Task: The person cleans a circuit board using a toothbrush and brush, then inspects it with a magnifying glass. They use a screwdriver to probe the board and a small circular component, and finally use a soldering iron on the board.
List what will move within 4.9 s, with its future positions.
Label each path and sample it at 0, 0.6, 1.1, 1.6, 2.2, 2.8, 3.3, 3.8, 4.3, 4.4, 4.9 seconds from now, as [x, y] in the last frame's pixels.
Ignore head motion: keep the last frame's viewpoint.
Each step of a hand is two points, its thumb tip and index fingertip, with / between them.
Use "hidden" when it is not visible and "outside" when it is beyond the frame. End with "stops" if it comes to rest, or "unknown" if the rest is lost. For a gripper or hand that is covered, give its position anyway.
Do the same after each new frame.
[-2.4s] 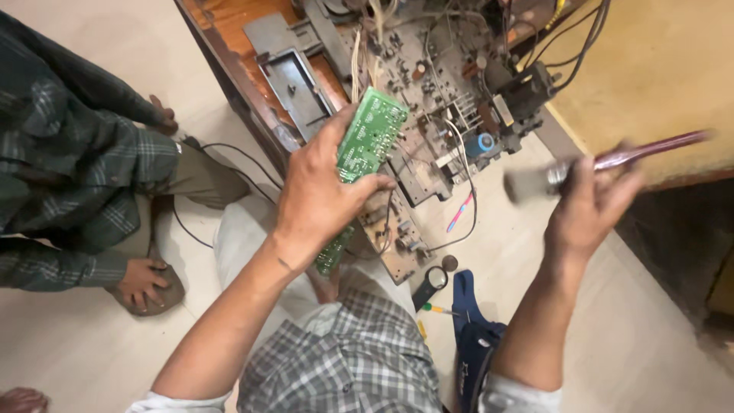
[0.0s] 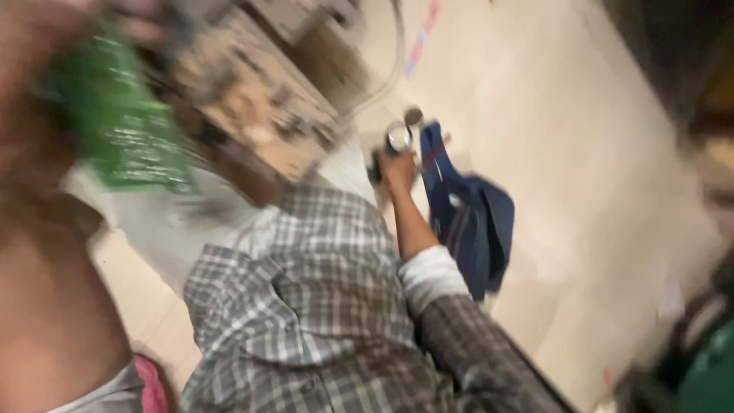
long green circuit board: [115, 115] outside outside outside outside outside outside outside stops
black magnifying glass: [392, 149] [551, 89] [245, 16] outside outside outside outside outside outside outside outside
left hand: [133, 53]/outside outside outside outside outside outside outside outside outside stops
right hand: [370, 145]/[401, 149] [522, 118]/[528, 76] [165, 87]/[193, 9] [161, 72]/outside [162, 60]/outside [152, 34]/outside [147, 12]/outside [148, 27]/outside [155, 29]/outside [151, 31]/outside [159, 39]/outside

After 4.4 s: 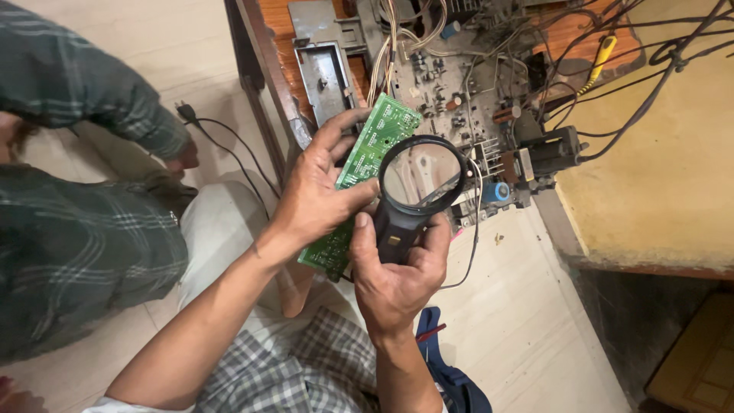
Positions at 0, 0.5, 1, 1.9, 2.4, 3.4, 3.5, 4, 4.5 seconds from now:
long green circuit board: [359, 172] [359, 171] [360, 171] [360, 170] [360, 170] [238, 257] hidden hidden hidden
black magnifying glass: [412, 204] [411, 208] [407, 218] [407, 217] [405, 218] [378, 315] [386, 304] [396, 295] [396, 295]
left hand: [378, 186]/[369, 109] [377, 187]/[369, 111] [383, 183]/[371, 109] [383, 183]/[369, 108] [386, 186]/[369, 109] [274, 275]/[265, 258] [255, 284]/[244, 267] [177, 373]/[153, 353] [250, 309]/[226, 284]
right hand: [363, 220]/[404, 197] [362, 223]/[403, 200] [357, 232]/[395, 211] [358, 233]/[393, 213] [356, 235]/[391, 215] [371, 316]/[386, 321] [381, 305]/[397, 307] [401, 354]/[407, 351] [386, 351]/[389, 351]

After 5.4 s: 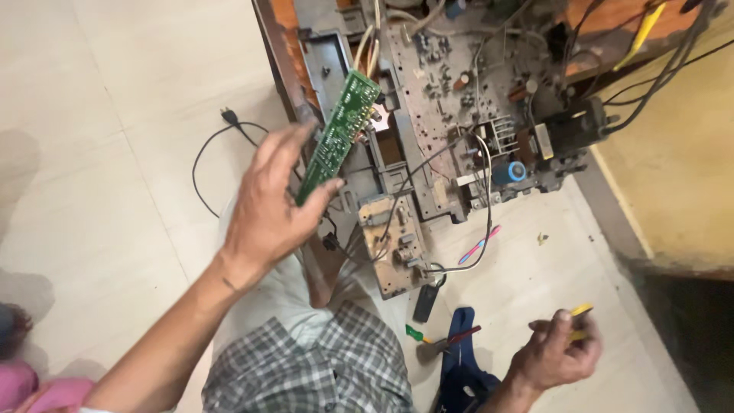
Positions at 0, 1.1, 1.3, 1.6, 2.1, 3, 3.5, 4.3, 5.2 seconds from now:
long green circuit board: [337, 138] [307, 162] [307, 162] [307, 162] [307, 162] [317, 142] [323, 131] [337, 113] [337, 110]
yellow screwdriver: [567, 317] [358, 277] [360, 270] [374, 261] [467, 294] [484, 314] [493, 307] [437, 132] [408, 146]
small round yellow tin of brown flux: hidden [343, 240] [339, 241] [339, 245] [352, 268] [469, 306] [447, 293] stops
left hand: [338, 184]/[310, 121] [281, 250]/[316, 222] [282, 252]/[319, 224] [284, 252]/[325, 225] [322, 288]/[354, 245] [469, 329]/[474, 286] [320, 154]/[295, 119] [361, 146]/[361, 82] [359, 145]/[358, 80]
right hand: [564, 312]/[577, 308] [363, 283]/[375, 269] [369, 278]/[377, 263] [394, 266]/[391, 254] [500, 307]/[480, 301] [477, 314]/[477, 308] [486, 289]/[482, 293] [450, 148]/[450, 129] [414, 156]/[418, 141]

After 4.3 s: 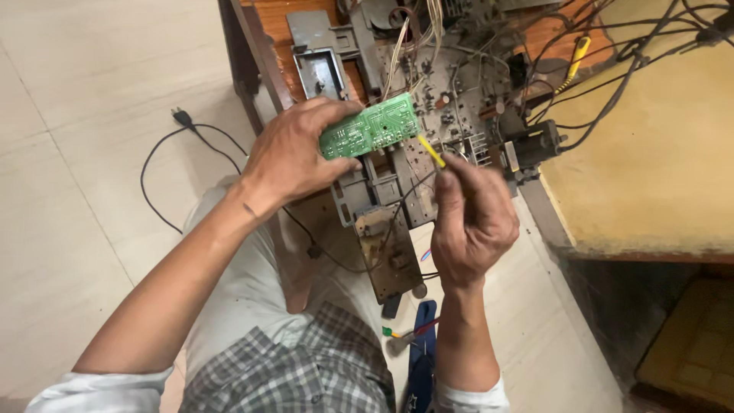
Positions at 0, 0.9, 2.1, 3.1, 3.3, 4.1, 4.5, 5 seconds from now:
yellow screwdriver: [442, 163] [406, 169] [415, 168] [404, 170] [412, 168] stops
right hand: [449, 174]/[449, 159] [409, 175]/[412, 163] [420, 171]/[418, 158] [410, 173]/[408, 160] [418, 170]/[415, 158] stops

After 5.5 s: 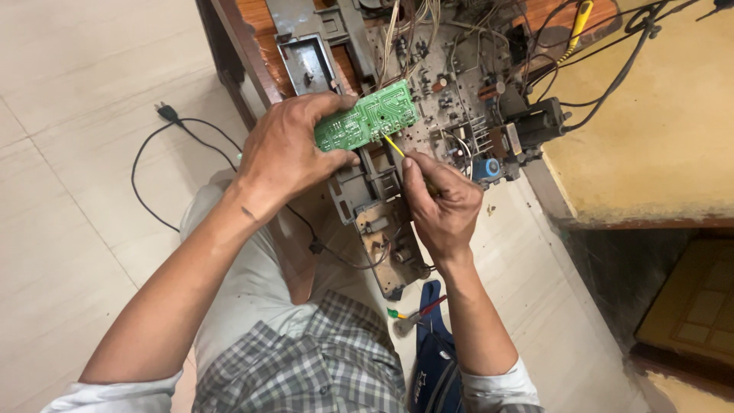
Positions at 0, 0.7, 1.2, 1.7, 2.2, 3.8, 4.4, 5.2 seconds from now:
long green circuit board: [339, 130] [338, 129] [338, 129] [338, 129] [337, 130] hidden [323, 132] [323, 132]
yellow screwdriver: [407, 159] [402, 161] [419, 159] [417, 158] [424, 154] hidden hidden [353, 239]
small round yellow tin of brown flux: [424, 272] [424, 272] [424, 272] [424, 272] [424, 272] [424, 272] [439, 268] [300, 240]
right hand: [411, 164]/[410, 151] [403, 164]/[404, 153] [421, 161]/[421, 150] [420, 160]/[420, 150] [428, 156]/[425, 147] [446, 282]/[447, 280] [431, 255]/[442, 258] [362, 253]/[360, 232]

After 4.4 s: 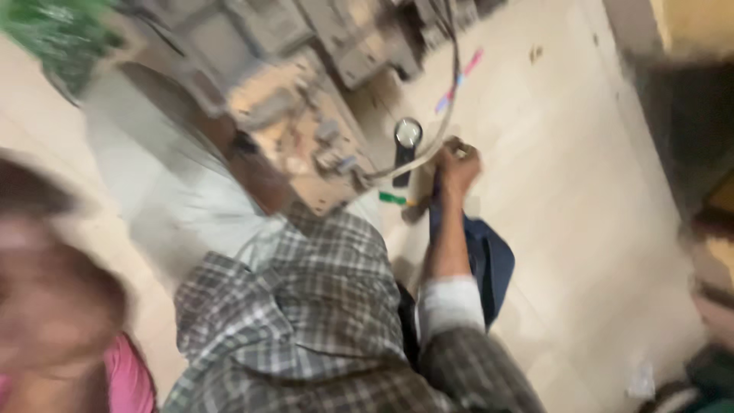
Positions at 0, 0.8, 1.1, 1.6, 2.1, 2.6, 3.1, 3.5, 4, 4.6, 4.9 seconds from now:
yellow screwdriver: hidden [182, 166] [167, 175] [203, 173] [470, 166] [500, 199] [432, 188] [490, 192] [461, 190] [477, 204] [459, 193]
small round yellow tin of brown flux: [455, 148] [68, 183] [82, 186] [89, 179] [258, 228] [396, 203] [376, 196] [403, 195] [427, 200] [416, 194] [427, 205]
right hand: [446, 133]/[461, 134] [217, 189]/[175, 153] [208, 192]/[156, 168] [238, 181]/[210, 155] [508, 172]/[455, 137] [520, 205]/[499, 183] [450, 201]/[452, 187] [522, 196]/[486, 174] [466, 207]/[472, 192] [493, 210]/[483, 190] [467, 205]/[476, 192]

